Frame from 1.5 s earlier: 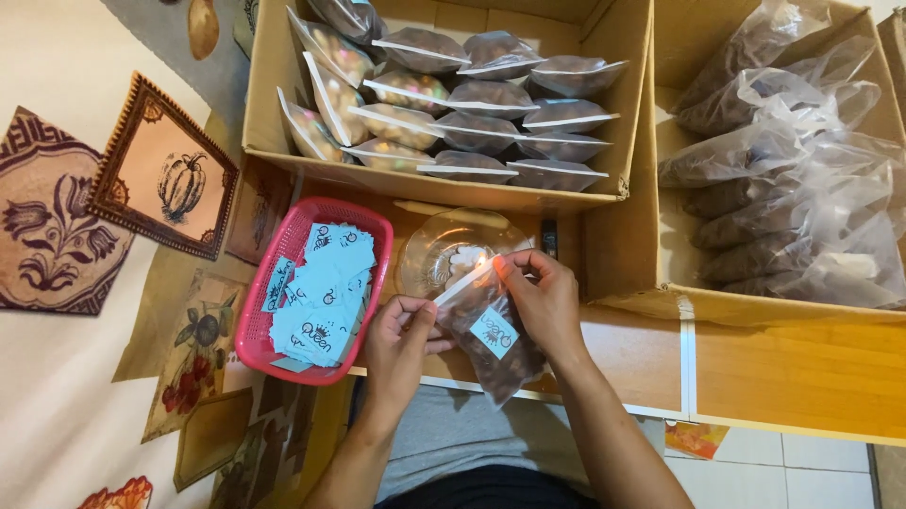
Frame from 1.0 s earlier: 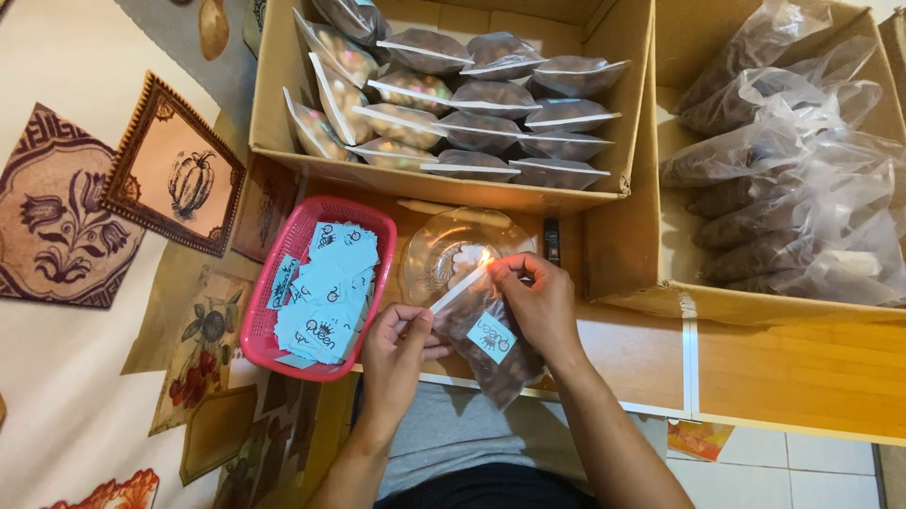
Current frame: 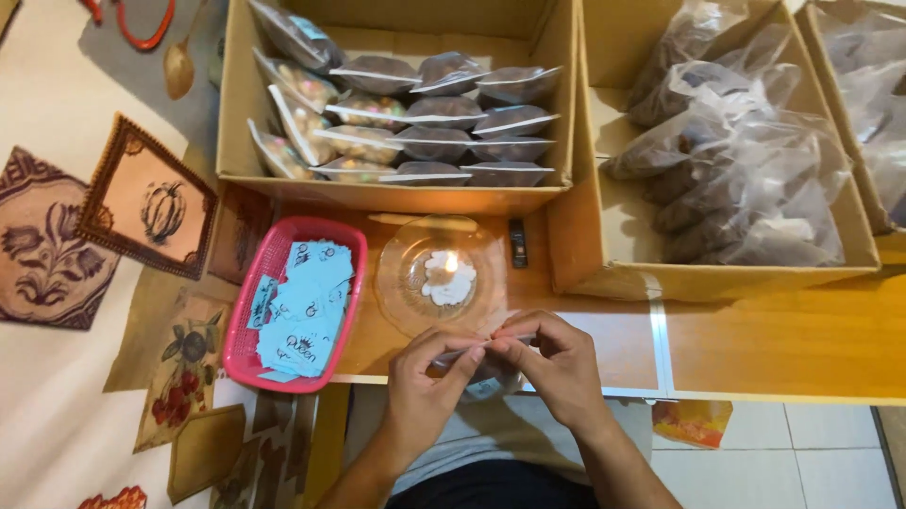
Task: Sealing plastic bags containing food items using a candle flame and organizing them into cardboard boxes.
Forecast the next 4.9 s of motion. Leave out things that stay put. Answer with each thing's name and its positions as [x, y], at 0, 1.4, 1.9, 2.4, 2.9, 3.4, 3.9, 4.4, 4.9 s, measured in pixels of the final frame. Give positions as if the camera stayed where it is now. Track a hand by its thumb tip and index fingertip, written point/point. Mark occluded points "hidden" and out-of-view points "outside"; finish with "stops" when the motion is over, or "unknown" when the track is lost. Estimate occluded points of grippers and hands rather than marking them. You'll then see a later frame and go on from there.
clear plastic bag of brown snacks with blue label: [481, 370] [625, 397] [588, 386] [481, 389] [427, 339] [419, 324] [422, 319] [435, 321] [448, 325]
left hand: [480, 350]/[485, 346] [615, 379]/[617, 386] [572, 361]/[570, 369] [452, 344]/[459, 353] [393, 280]/[406, 289] [389, 266]/[399, 271] [397, 256]/[402, 259] [409, 258]/[417, 261] [424, 260]/[431, 266]
right hand: [493, 344]/[496, 339] [655, 387]/[663, 389] [695, 366]/[648, 334] [509, 344]/[506, 347] [463, 282]/[464, 293] [462, 272]/[459, 282] [470, 272]/[466, 279] [484, 276]/[480, 284] [498, 282]/[496, 290]

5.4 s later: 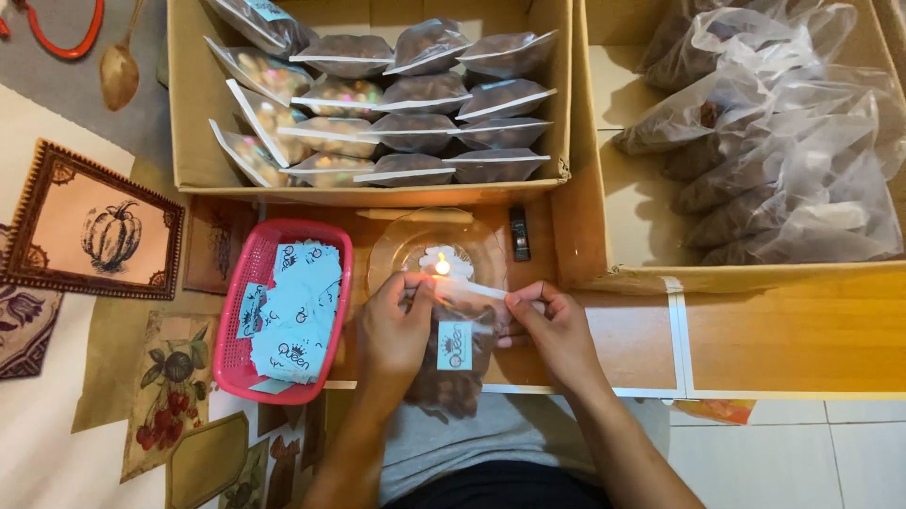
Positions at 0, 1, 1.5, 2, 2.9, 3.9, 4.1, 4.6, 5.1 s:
clear plastic bag of brown snacks with blue label: [456, 348] [524, 440] [535, 441] [518, 437] [491, 435] [455, 344] [452, 341] [451, 339] [444, 336]
left hand: [426, 282]/[434, 294] [510, 424]/[510, 425] [520, 420]/[520, 415] [508, 413]/[511, 411] [479, 392]/[438, 329] [459, 335]/[428, 285] [455, 328]/[424, 281] [456, 327]/[425, 280] [446, 323]/[419, 279]
right hand: [510, 298]/[508, 303] [528, 447]/[523, 404] [549, 434]/[549, 429] [510, 434]/[527, 360] [512, 410]/[511, 410] [494, 285]/[490, 297] [490, 281]/[486, 291] [490, 279]/[486, 292] [479, 275]/[478, 290]

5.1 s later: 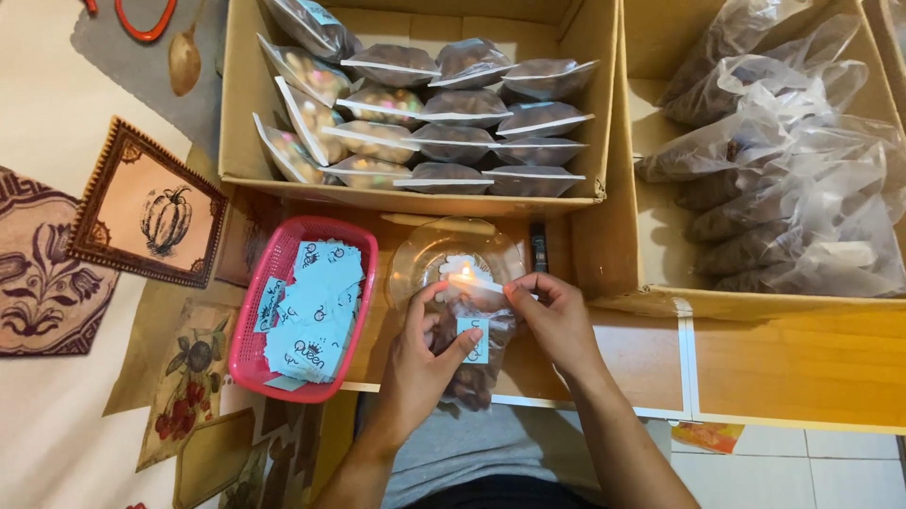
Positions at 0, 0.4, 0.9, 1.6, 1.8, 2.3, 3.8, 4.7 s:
clear plastic bag of brown snacks with blue label: [471, 342] [455, 347] [470, 398] [507, 434] [508, 438] [505, 443] [507, 345] [486, 349]
left hand: [478, 330]/[449, 285] [461, 335]/[430, 288] [455, 361]/[459, 358] [508, 416]/[501, 396] [504, 424]/[466, 353] [497, 426]/[503, 416] [451, 335]/[450, 346] [428, 343]/[430, 351]
right hand: [507, 285]/[505, 299] [492, 295]/[484, 302] [511, 374]/[512, 375] [511, 427]/[512, 419] [509, 438]/[512, 425] [509, 439]/[508, 426] [508, 277]/[503, 288] [482, 286]/[481, 294]

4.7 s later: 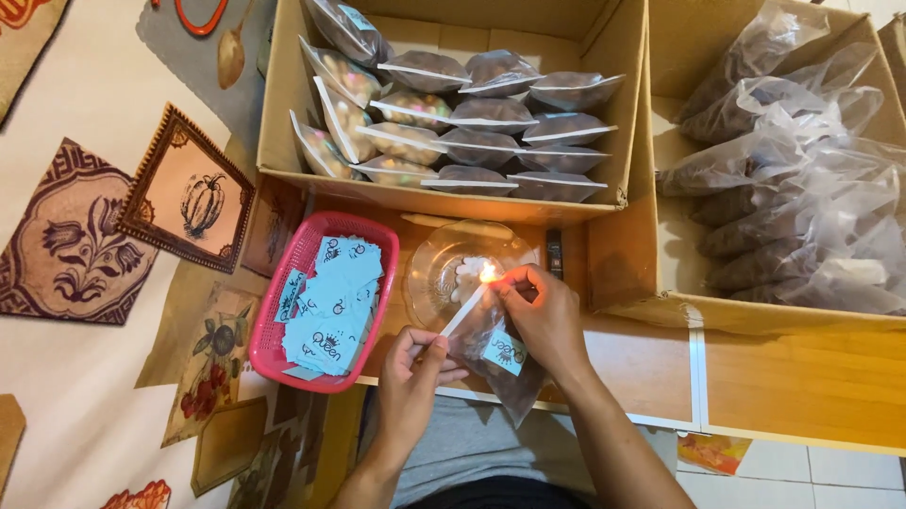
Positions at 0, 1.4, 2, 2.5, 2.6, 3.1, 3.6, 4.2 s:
clear plastic bag of brown snacks with blue label: [500, 348] [522, 401] [541, 423] [537, 420] [533, 416] [514, 407] [482, 386] [446, 334]
left hand: [444, 339]/[444, 347] [505, 380]/[509, 376] [534, 403]/[533, 400] [527, 400]/[524, 398] [520, 392]/[520, 396] [506, 379]/[511, 379] [473, 336]/[478, 318] [456, 325]/[415, 274]
right hand: [499, 286]/[497, 294] [543, 362]/[548, 355] [593, 392]/[577, 391] [579, 386]/[570, 392] [599, 374]/[572, 362] [567, 375]/[556, 373] [522, 344]/[520, 353] [500, 290]/[492, 297]

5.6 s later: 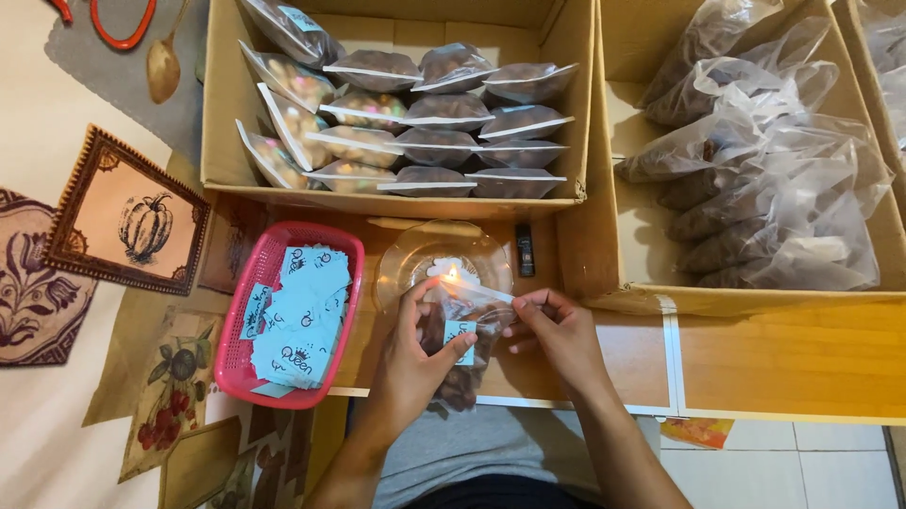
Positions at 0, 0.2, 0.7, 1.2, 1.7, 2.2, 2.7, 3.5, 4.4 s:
clear plastic bag of brown snacks with blue label: [462, 342] [467, 346] [489, 389] [509, 418] [511, 420] [501, 422] [485, 418] [478, 360] [473, 337]
left hand: [470, 336]/[437, 282] [477, 343]/[442, 285] [505, 402]/[467, 328] [501, 397]/[498, 389] [503, 401]/[448, 321] [500, 422]/[497, 373] [463, 400]/[473, 393] [430, 333]/[440, 343] [416, 321]/[419, 329]
right hand: [517, 302]/[514, 310] [524, 307]/[519, 314] [515, 361]/[511, 359] [540, 412]/[530, 401] [517, 410]/[516, 393] [513, 417]/[516, 410] [518, 393]/[530, 388] [503, 295]/[497, 302] [480, 268]/[476, 278]

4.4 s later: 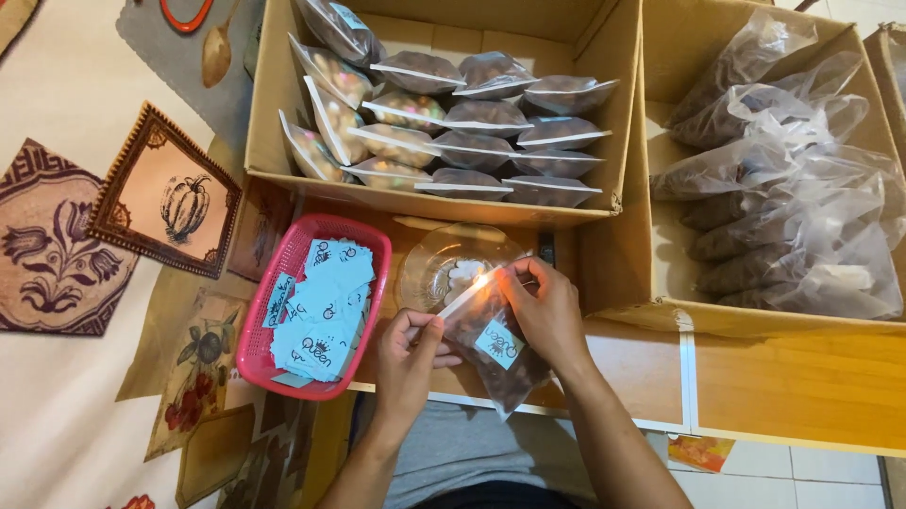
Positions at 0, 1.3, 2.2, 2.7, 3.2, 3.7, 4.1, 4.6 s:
clear plastic bag of brown snacks with blue label: [495, 339] [491, 383] [507, 413] [503, 419] [487, 407] [481, 378] [461, 345] [472, 343]
left hand: [441, 320]/[441, 328] [471, 354]/[479, 351] [505, 391]/[505, 391] [502, 386]/[498, 392] [487, 368]/[488, 370] [453, 337]/[441, 292] [469, 351]/[441, 293] [478, 349]/[456, 294]
right hand: [507, 272]/[501, 281] [523, 334]/[523, 340] [523, 380]/[520, 384] [550, 385]/[548, 385] [523, 371]/[520, 381] [520, 325]/[517, 338] [496, 291]/[491, 302] [509, 294]/[505, 304]

